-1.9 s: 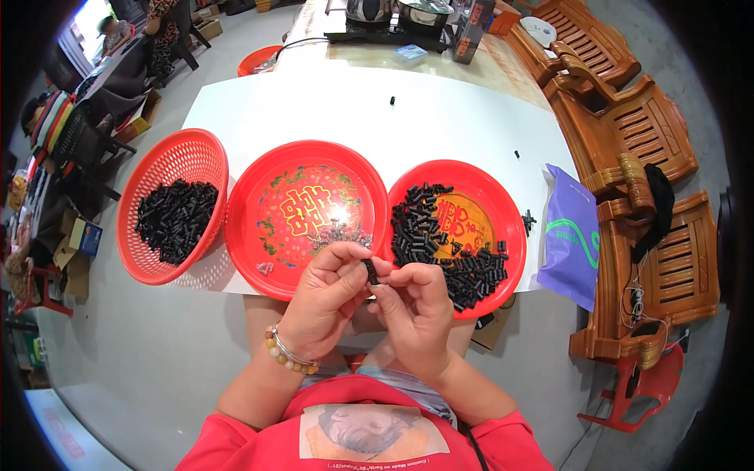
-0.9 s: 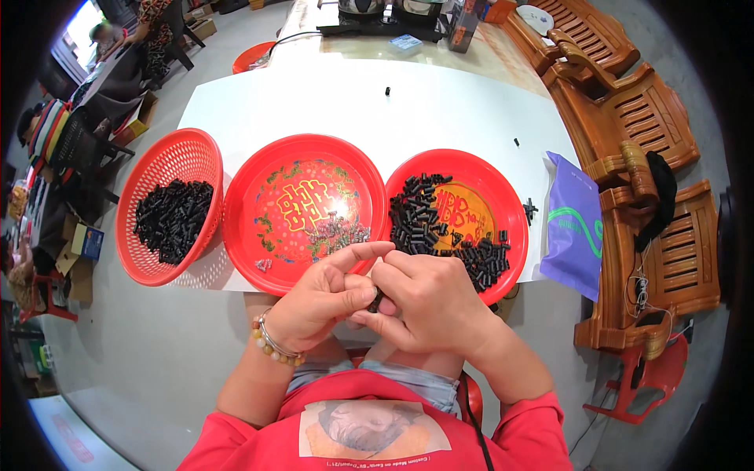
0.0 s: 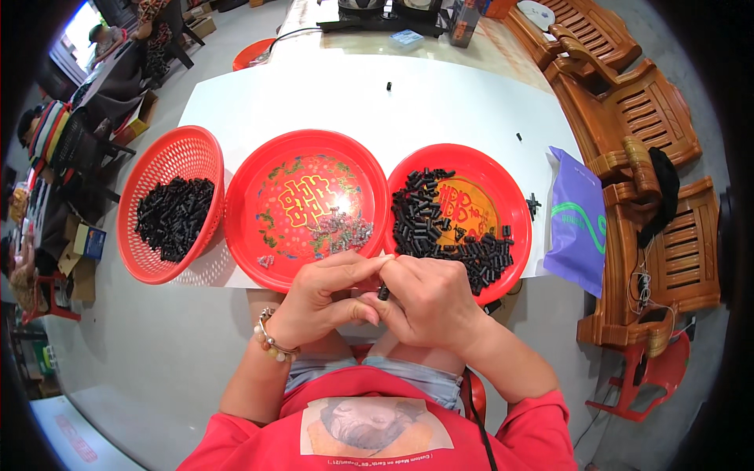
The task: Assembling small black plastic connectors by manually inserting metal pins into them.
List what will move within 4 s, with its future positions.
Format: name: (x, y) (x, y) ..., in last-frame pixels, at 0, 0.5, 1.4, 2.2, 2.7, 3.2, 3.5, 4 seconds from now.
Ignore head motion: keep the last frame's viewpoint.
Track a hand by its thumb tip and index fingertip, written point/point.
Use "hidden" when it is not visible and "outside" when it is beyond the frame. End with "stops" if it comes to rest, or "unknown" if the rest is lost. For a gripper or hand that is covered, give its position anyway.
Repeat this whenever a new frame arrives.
small black plastic connector: (384, 291) (362, 266) hidden hidden hidden hidden hidden hidden
small black plastic connector: hidden hidden hidden (285, 237) (308, 235) (312, 233) (322, 237) (321, 240)
left hand: (380, 326)/(387, 257) (355, 275)/(366, 234) (299, 227)/(301, 212) (275, 232)/(285, 222) (292, 231)/(302, 227) (297, 231)/(305, 225) (309, 232)/(315, 224) (307, 234)/(319, 227)
right hand: (371, 297)/(389, 281) (356, 284)/(380, 263) (426, 199)/(425, 192) (329, 251)/(331, 246) (333, 238)/(336, 232) (339, 239)/(335, 220) (339, 241)/(342, 211) (356, 246)/(372, 223)

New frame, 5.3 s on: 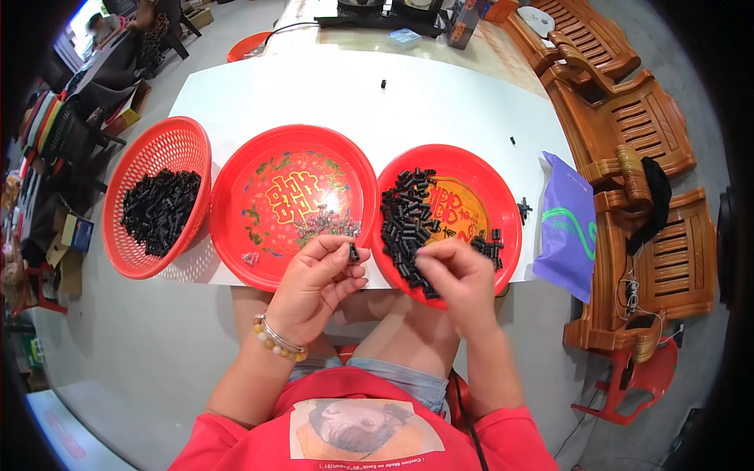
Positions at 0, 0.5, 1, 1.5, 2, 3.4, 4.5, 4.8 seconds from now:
small black plastic connector: (353, 253) (366, 257) (367, 259) (362, 267) (367, 304) (369, 293) hidden hidden
small black plastic connector: hidden (374, 271) (371, 274) (363, 283) (364, 314) hidden hidden hidden
small black plastic connector: hidden hidden hidden hidden hidden hidden (428, 233) (366, 231)
left hand: (340, 247)/(349, 240) (352, 252)/(361, 242) (359, 261)/(362, 244) (353, 267)/(363, 243) (366, 289)/(382, 250) (360, 317)/(375, 259) (295, 238)/(299, 228) (352, 259)/(358, 249)
right hand: (421, 261)/(422, 252) (384, 279)/(406, 247) (379, 280)/(396, 253) (361, 309)/(395, 259) (356, 318)/(383, 293) (358, 299)/(386, 288) (435, 238)/(437, 232) (369, 265)/(367, 255)

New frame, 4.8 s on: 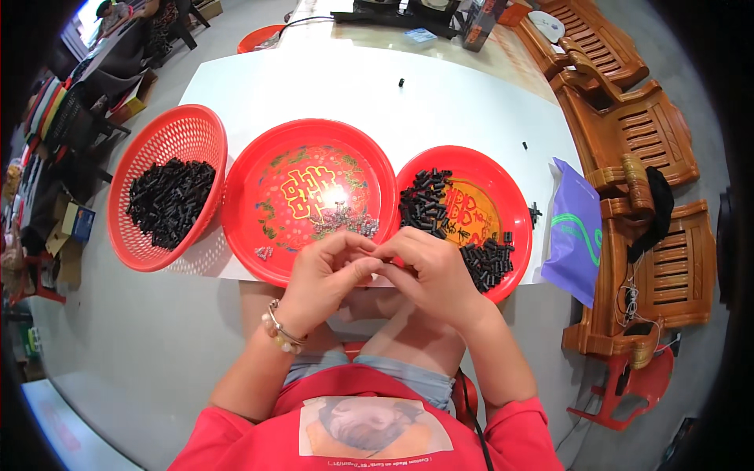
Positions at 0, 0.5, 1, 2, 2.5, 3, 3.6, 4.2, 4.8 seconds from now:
small black plastic connector: (383, 229) (270, 222) (290, 226) (332, 235) (325, 235) (347, 243) (355, 248) (376, 256) (384, 266)
small black plastic connector: hidden hidden hidden hidden hidden hidden (444, 232) (396, 278) (390, 279)
left hand: (370, 257)/(376, 247) (260, 219)/(272, 212) (266, 222)/(275, 215) (320, 231)/(330, 223) (309, 231)/(324, 222) (333, 238)/(345, 229) (342, 242)/(354, 233) (360, 250)/(376, 239) (374, 266)/(390, 246)
right hand: (387, 264)/(385, 254) (342, 251)/(333, 246) (336, 256)/(334, 247) (345, 248)/(349, 241) (460, 225)/(460, 222) (446, 223)/(452, 223) (452, 232)/(453, 233) (404, 284)/(414, 277) (395, 289)/(407, 281)

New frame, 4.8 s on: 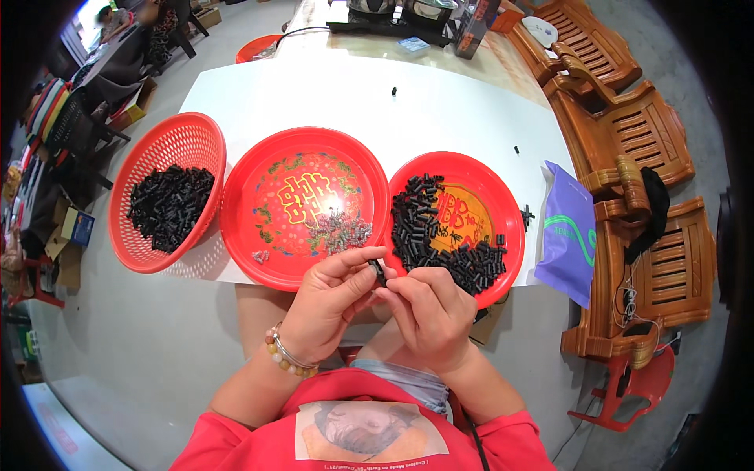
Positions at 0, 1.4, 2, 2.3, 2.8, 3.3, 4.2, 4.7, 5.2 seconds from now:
small black plastic connector: (376, 267) (377, 310) (372, 320) (374, 322) (385, 310) (366, 295) hidden hidden hidden
small black plastic connector: (382, 280) (373, 322) hidden hidden hidden hidden hidden hidden hidden
left hand: (366, 267)/(381, 248) (375, 307)/(387, 249) (375, 312)/(392, 261) (375, 316)/(393, 268) (375, 346)/(394, 277) (366, 313)/(382, 262) (234, 211)/(235, 195) (281, 232)/(281, 217) (328, 252)/(332, 238)
right hand: (386, 290)/(398, 281) (369, 331)/(393, 302) (366, 333)/(389, 311) (364, 329)/(386, 313) (372, 313)/(398, 305) (362, 305)/(390, 293) (441, 201)/(445, 200) (453, 213)/(445, 208) (436, 219)/(443, 215)

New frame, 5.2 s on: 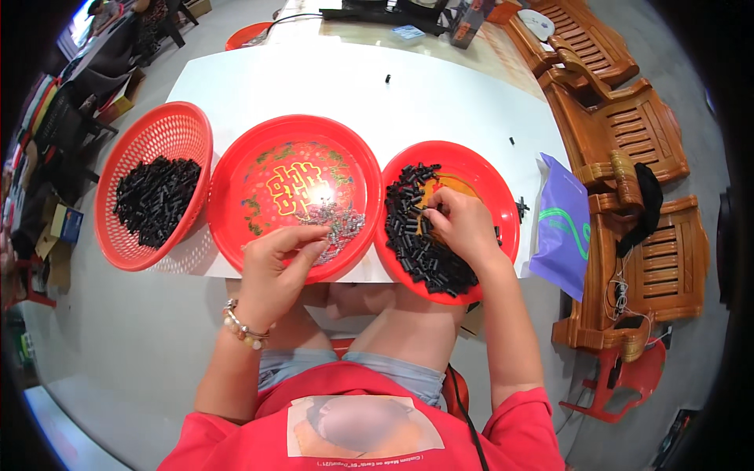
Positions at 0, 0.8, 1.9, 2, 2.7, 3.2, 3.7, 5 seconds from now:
small black plastic connector: (428, 210) (253, 224) hidden hidden hidden hidden (300, 234) (338, 239)
left hand: (320, 245)/(324, 230) (241, 214)/(264, 213) (302, 232)/(307, 224) (308, 235)/(313, 227) (310, 234)/(310, 227) (305, 236)/(305, 228) (295, 229)/(302, 222) (320, 242)/(333, 228)
right hand: (430, 210)/(437, 206) (343, 241)/(345, 234) (331, 227)/(327, 227) (331, 229)/(326, 228) (333, 230)/(326, 230) (331, 239)/(328, 231) (330, 239)/(326, 232) (364, 232)/(363, 181)

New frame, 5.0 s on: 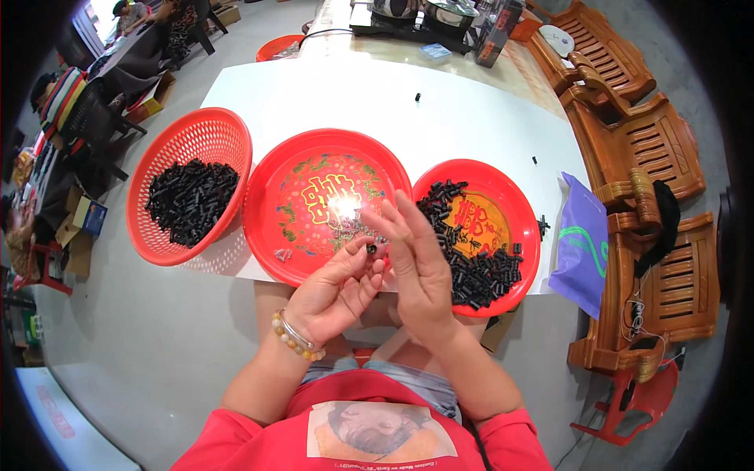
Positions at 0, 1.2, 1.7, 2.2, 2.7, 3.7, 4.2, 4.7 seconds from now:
small black plastic connector: (371, 248) (382, 257) (384, 263) (385, 268) (382, 274) (381, 279) (387, 300) (387, 318)
small black plastic connector: hidden (390, 273) (391, 281) (390, 285) (383, 286) (381, 292) (383, 312) hidden
left hand: (354, 250)/(367, 237) (371, 260)/(384, 241) (376, 268)/(384, 246) (374, 265)/(385, 247) (372, 263)/(381, 246) (372, 268)/(381, 241) (383, 288)/(395, 250) (385, 300)/(401, 262)
right hand: (398, 242)/(399, 194) (395, 289)/(405, 270) (400, 292)/(406, 282) (394, 293)/(403, 285) (399, 298)/(399, 282) (381, 306)/(407, 275) (381, 320)/(410, 292) (377, 316)/(412, 311)

